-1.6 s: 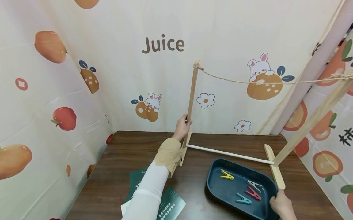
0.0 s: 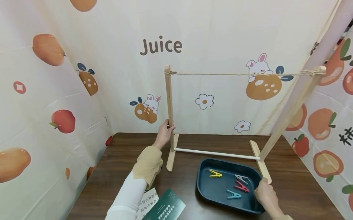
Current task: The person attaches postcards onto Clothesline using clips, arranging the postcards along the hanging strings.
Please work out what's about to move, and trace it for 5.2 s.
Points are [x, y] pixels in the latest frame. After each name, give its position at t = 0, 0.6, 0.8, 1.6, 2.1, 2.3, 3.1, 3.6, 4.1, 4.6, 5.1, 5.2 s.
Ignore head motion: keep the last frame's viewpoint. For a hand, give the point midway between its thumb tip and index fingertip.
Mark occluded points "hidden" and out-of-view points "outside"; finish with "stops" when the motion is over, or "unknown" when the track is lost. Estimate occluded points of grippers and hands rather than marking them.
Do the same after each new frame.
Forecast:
wooden clothesline rack with string: [217, 153] [210, 153] [208, 153] [201, 152] stops
dark blue plastic tray: [230, 186] [223, 183] [221, 182] [213, 181] stops
red clothespin: [242, 186] [242, 186] [242, 186] [242, 186] [242, 186] [242, 186] [242, 186] [242, 186] [242, 186] [219, 176] [218, 177] hidden
left hand: [174, 125] [166, 126] [164, 126] [155, 127] [154, 127] [154, 127] [150, 130] [155, 144] [171, 164] [180, 177] [183, 181] [184, 182]
right hand: [263, 189] [255, 183] [253, 182] [244, 180] [244, 180] [244, 179] [236, 171] [225, 176] [223, 180] [222, 181] stops

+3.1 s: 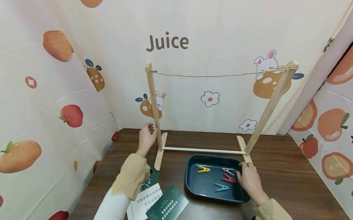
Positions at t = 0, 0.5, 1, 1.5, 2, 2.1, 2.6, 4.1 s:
red clothespin: [228, 178] [228, 178] [228, 178] [223, 174] [222, 175] hidden hidden [225, 169]
left hand: [155, 127] [160, 141] [175, 161] [184, 174] [187, 178] [187, 178] [188, 179] [170, 187]
right hand: [240, 170] [229, 174] [227, 178] [226, 179] [225, 182] [225, 182] [223, 181] [224, 176]

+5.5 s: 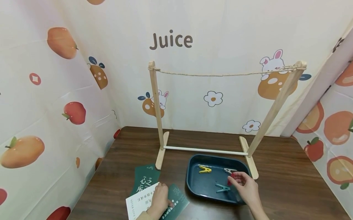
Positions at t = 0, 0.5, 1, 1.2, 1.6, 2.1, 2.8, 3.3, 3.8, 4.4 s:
red clothespin: [231, 179] [231, 179] [231, 175] [231, 171] [228, 165] [218, 158] [210, 140] [200, 123] [192, 110] [184, 92]
dark green postcard with small white text: [173, 205] [172, 203] [170, 202] [169, 202] [166, 200] [164, 195] [161, 179] [161, 164] [162, 149] [162, 134]
left hand: [169, 200] [170, 199] [168, 194] [168, 193] [167, 190] [165, 184] [161, 167] [159, 153] [159, 140] [158, 125]
right hand: [232, 178] [232, 178] [232, 173] [232, 170] [227, 164] [218, 157] [210, 140] [200, 122] [192, 107] [186, 88]

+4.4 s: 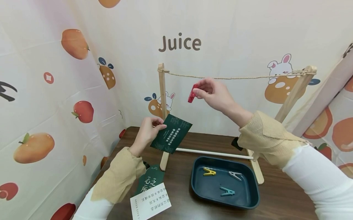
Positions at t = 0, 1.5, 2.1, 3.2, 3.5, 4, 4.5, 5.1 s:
red clothespin: [193, 94] [179, 65] [174, 65] [177, 73] [178, 76] stops
dark green postcard with small white text: [171, 134] [172, 106] [172, 100] stops
left hand: [165, 126] [162, 99] [161, 92] [163, 88] stops
right hand: [194, 89] [181, 57] [176, 56] [179, 63] [179, 65] [178, 66] [178, 68] [182, 69]

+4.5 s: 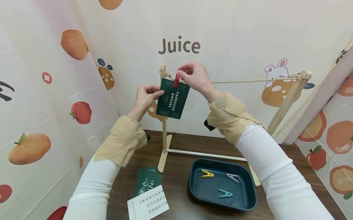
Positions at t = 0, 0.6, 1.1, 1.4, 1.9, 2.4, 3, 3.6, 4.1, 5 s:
left hand: [162, 90] [161, 90] [161, 90] [157, 92] [156, 103] [164, 121] [175, 144] [183, 161] [189, 173] [192, 181]
right hand: [178, 71] [182, 71] [193, 78] [201, 90] [210, 109] [212, 127] [206, 145] [200, 158] [200, 164] [202, 174]

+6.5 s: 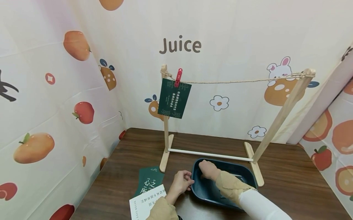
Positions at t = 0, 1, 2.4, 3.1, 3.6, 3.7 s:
white postcard with black text: [147, 202] [147, 202] [147, 202] [157, 203] stops
left hand: [193, 181] [191, 179] [161, 191] [157, 197] stops
right hand: [201, 176] [204, 176] [209, 165] [212, 159] stops

